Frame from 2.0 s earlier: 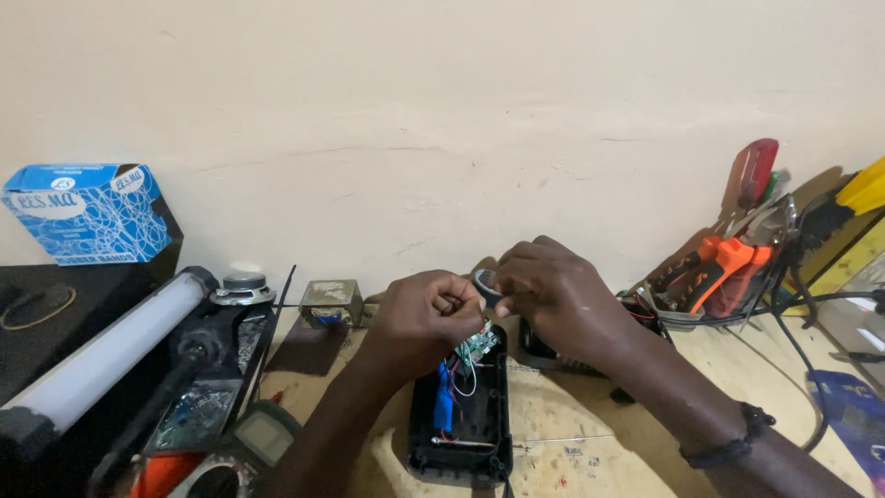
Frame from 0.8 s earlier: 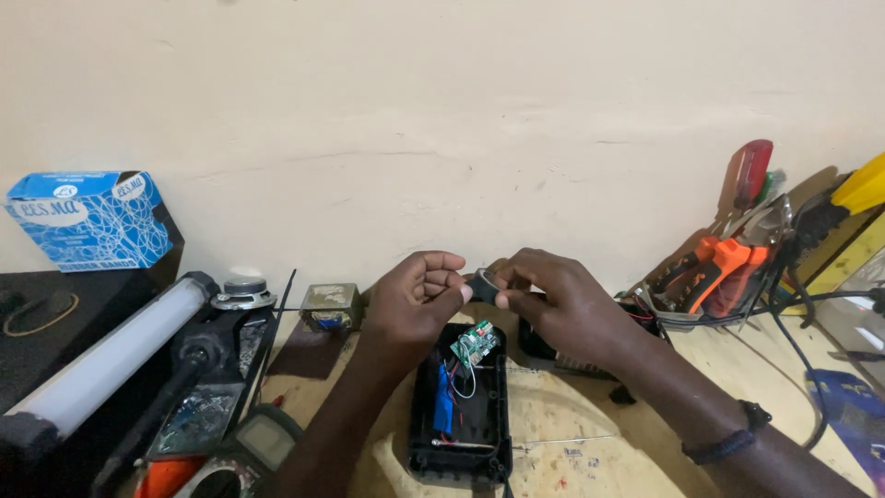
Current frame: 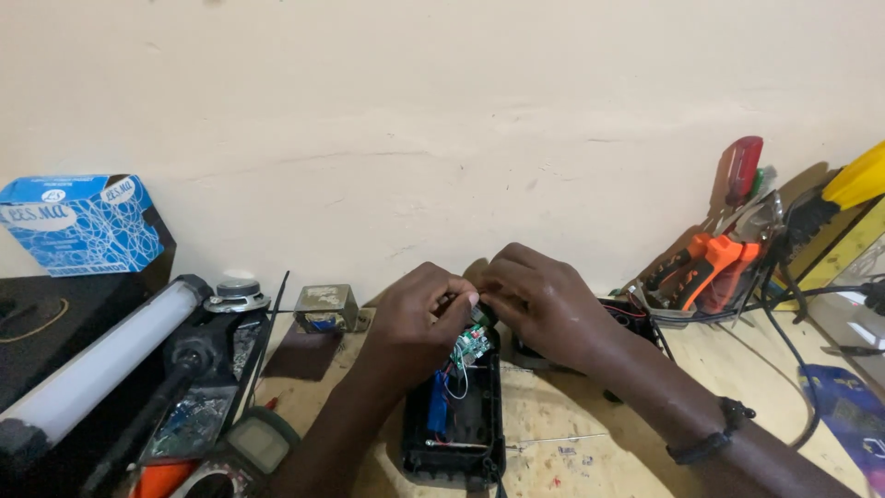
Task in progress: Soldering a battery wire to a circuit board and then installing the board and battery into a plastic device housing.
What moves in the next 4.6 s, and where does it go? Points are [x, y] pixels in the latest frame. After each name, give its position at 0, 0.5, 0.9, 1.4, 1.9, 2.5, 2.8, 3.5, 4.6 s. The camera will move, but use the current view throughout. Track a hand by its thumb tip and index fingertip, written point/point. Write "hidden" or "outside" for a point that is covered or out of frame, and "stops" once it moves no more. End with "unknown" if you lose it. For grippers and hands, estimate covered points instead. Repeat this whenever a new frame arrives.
black tape roll: [480, 307] [474, 302] [469, 297] [472, 287] [470, 286] [480, 275] [481, 277] [525, 219] hidden
tiny metal connector: hidden hidden hidden hidden hidden hidden hidden [384, 239] [472, 281]
left hand: [470, 297]/[473, 293] [465, 285]/[478, 295] [454, 274]/[462, 278] [462, 278]/[462, 275] [458, 276]/[459, 274] [468, 284]/[470, 285] [464, 278]/[468, 283] [371, 245]/[387, 236] [396, 236]/[458, 278]
right hand: [484, 300]/[479, 284] [476, 291]/[470, 285] [482, 284]/[476, 281] [481, 287]/[472, 281] [479, 296]/[474, 281] [491, 282]/[485, 270] [492, 278]/[489, 271] [552, 231]/[556, 211] [494, 256]/[482, 247]

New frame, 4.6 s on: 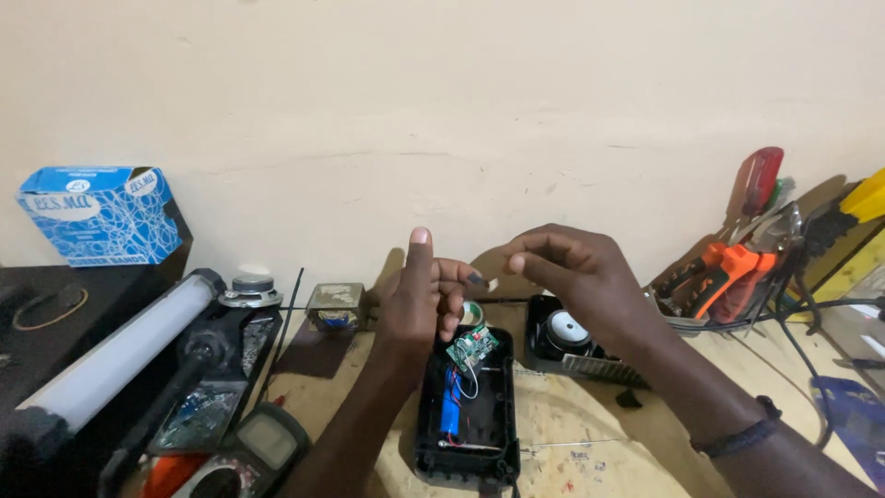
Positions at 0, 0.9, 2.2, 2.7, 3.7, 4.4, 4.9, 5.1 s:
green circuit board: [473, 346] [473, 346] [473, 346] [473, 346] [473, 346] [479, 344] [477, 321] [473, 321]
tiny metal connector: [489, 284] hidden [502, 283] hidden hidden hidden [490, 301] [489, 302]
left hand: [415, 236]/[475, 280] [453, 247]/[494, 288] [499, 297]/[496, 293] [495, 303]/[488, 308] [479, 299]/[478, 296] [483, 333]/[478, 330] [474, 320]/[470, 326] [464, 315]/[465, 323]
right hand: [512, 259]/[500, 250] [498, 295]/[481, 279] [515, 272]/[499, 271] [496, 290]/[492, 289] [501, 290]/[502, 291] [515, 276]/[505, 280] [502, 302]/[501, 310] [501, 306]/[501, 310]

